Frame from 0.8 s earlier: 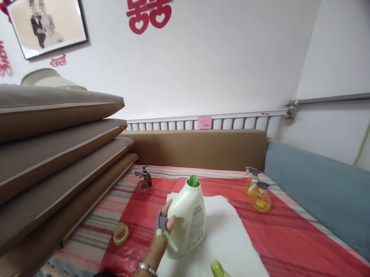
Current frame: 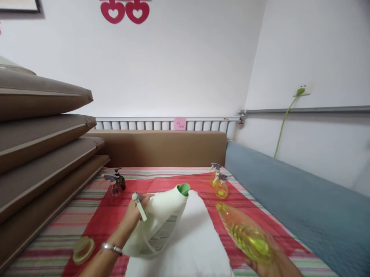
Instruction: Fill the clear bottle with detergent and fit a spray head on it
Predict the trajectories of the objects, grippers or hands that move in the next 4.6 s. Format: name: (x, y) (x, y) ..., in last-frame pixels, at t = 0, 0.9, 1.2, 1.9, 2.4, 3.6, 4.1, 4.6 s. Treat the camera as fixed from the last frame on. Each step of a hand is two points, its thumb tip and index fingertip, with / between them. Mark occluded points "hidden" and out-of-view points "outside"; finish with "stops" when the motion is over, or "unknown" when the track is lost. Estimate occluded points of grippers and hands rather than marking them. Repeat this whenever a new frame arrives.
white detergent jug with green spout: (157, 222) (167, 223) (167, 222) (167, 222) (167, 223) hidden (167, 222) (154, 213)
clear yellow ribbed bottle: (245, 235) (226, 201) (226, 198) (224, 194) (216, 185) (211, 189) (223, 186) (216, 206)
gray and pale green spray head with tube: (138, 202) (154, 205) (154, 205) (155, 204) (155, 204) hidden (148, 209) (112, 201)
left hand: (151, 195)/(154, 197) (163, 198)/(165, 199) stops
right hand: (258, 227)/(248, 221) (234, 190)/(228, 189) (230, 186)/(227, 186) (226, 180)/(226, 180) (214, 181)/(215, 171) (209, 190)/(205, 171) (229, 179)/(224, 171) (225, 201)/(216, 201)

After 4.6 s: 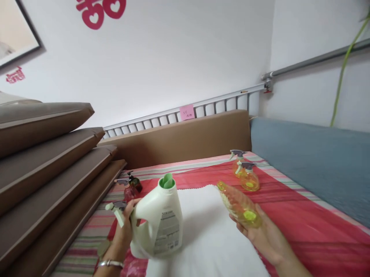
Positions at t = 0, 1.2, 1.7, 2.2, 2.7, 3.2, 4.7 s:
white detergent jug with green spout: (159, 221) (176, 195) stops
clear yellow ribbed bottle: (239, 205) (205, 229) (205, 230) (195, 239) (197, 237) (199, 250) (193, 243)
gray and pale green spray head with tube: (116, 210) (121, 213) (122, 214) (154, 223) (156, 225) (161, 231) (155, 223)
left hand: (134, 200)/(142, 201) (135, 197)/(143, 194) (138, 199)/(147, 193) (164, 206)/(172, 202) (170, 208)/(181, 209) (177, 217)/(185, 225) (168, 213)/(177, 221)
right hand: (251, 198)/(239, 198) (218, 220)/(211, 214) (219, 220)/(213, 214) (209, 229)/(204, 220) (209, 231)/(204, 223) (212, 229)/(199, 235) (205, 258)/(202, 226)

